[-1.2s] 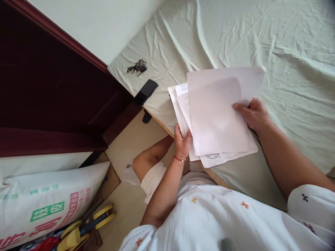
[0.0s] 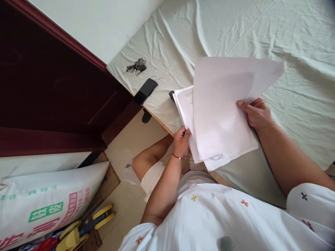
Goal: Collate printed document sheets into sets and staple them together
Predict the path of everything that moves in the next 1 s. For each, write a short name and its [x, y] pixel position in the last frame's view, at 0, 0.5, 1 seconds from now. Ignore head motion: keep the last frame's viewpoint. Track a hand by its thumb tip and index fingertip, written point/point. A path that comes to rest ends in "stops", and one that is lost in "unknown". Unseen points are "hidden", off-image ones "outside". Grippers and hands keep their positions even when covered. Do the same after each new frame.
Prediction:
stack of printed paper sheets: [221, 110] [206, 116] [207, 117]
left hand: [192, 128]/[193, 126] [189, 127]/[189, 124] [190, 127]/[187, 121]
right hand: [237, 102]/[240, 98] [268, 90]/[268, 85] [250, 91]/[251, 89]

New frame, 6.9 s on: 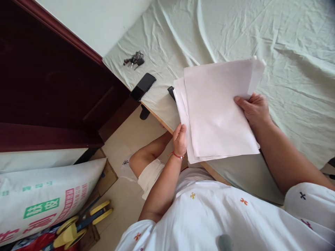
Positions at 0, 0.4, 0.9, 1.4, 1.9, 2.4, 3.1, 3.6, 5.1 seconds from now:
stack of printed paper sheets: [217, 112] [216, 112] [221, 107] [220, 110] [216, 116] [216, 114] [217, 113] [215, 114] [208, 117]
right hand: [232, 99]/[234, 98] [233, 98]/[235, 99] [247, 90]/[253, 89] [240, 95]/[243, 93] [231, 101]/[234, 98] [234, 98]/[235, 95] [236, 96]/[237, 93] [232, 99]/[233, 96] unknown

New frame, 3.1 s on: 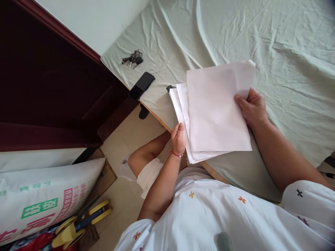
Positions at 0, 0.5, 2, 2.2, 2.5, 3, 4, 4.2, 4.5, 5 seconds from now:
stack of printed paper sheets: [216, 112] [213, 113] [207, 116] [207, 118] [210, 117] [209, 117] [206, 119] [205, 124] [206, 126] [201, 115]

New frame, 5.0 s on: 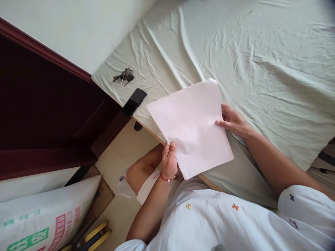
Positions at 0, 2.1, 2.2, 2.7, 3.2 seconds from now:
stack of printed paper sheets: [194, 128] [192, 106] [197, 108] [212, 119] [205, 122]
right hand: [215, 122]/[212, 104] [215, 130]/[220, 114] [222, 129]/[225, 112] [227, 130]/[227, 121] [235, 118]/[235, 109]

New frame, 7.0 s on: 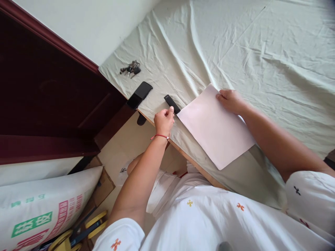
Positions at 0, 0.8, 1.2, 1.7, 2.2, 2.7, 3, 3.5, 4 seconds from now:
stack of printed paper sheets: [216, 127] [222, 127] [210, 128] [203, 131] [205, 132] stops
left hand: [174, 105]/[173, 116] [175, 129]/[181, 132] [185, 141]/[188, 137] [188, 146]/[188, 148] [193, 151]/[194, 152] [191, 151]/[190, 154] [192, 149]/[189, 152] stops
right hand: [218, 96]/[223, 100] [239, 96]/[238, 106] [228, 96]/[225, 105] [222, 111]/[219, 114] [221, 119]/[219, 120] [233, 110]/[230, 117] stops

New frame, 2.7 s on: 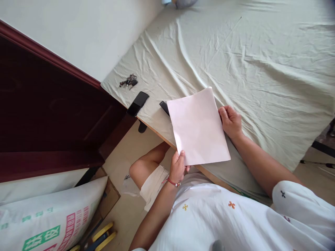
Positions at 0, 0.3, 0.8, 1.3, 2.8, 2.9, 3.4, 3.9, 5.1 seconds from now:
left hand: [186, 149]/[187, 153] [186, 147]/[186, 151] [187, 147]/[185, 151] [187, 146]/[186, 150] [184, 147]/[186, 153] [184, 148]/[186, 153] [185, 149]/[187, 151] [189, 150]/[192, 152] [180, 133]/[185, 135]
right hand: [220, 108]/[219, 114] [221, 107]/[220, 114] [220, 107]/[219, 114] [220, 108]/[219, 114] [221, 106]/[221, 114] [221, 106]/[221, 114] [223, 105]/[221, 114] [214, 117]/[213, 114] [211, 104]/[213, 108]

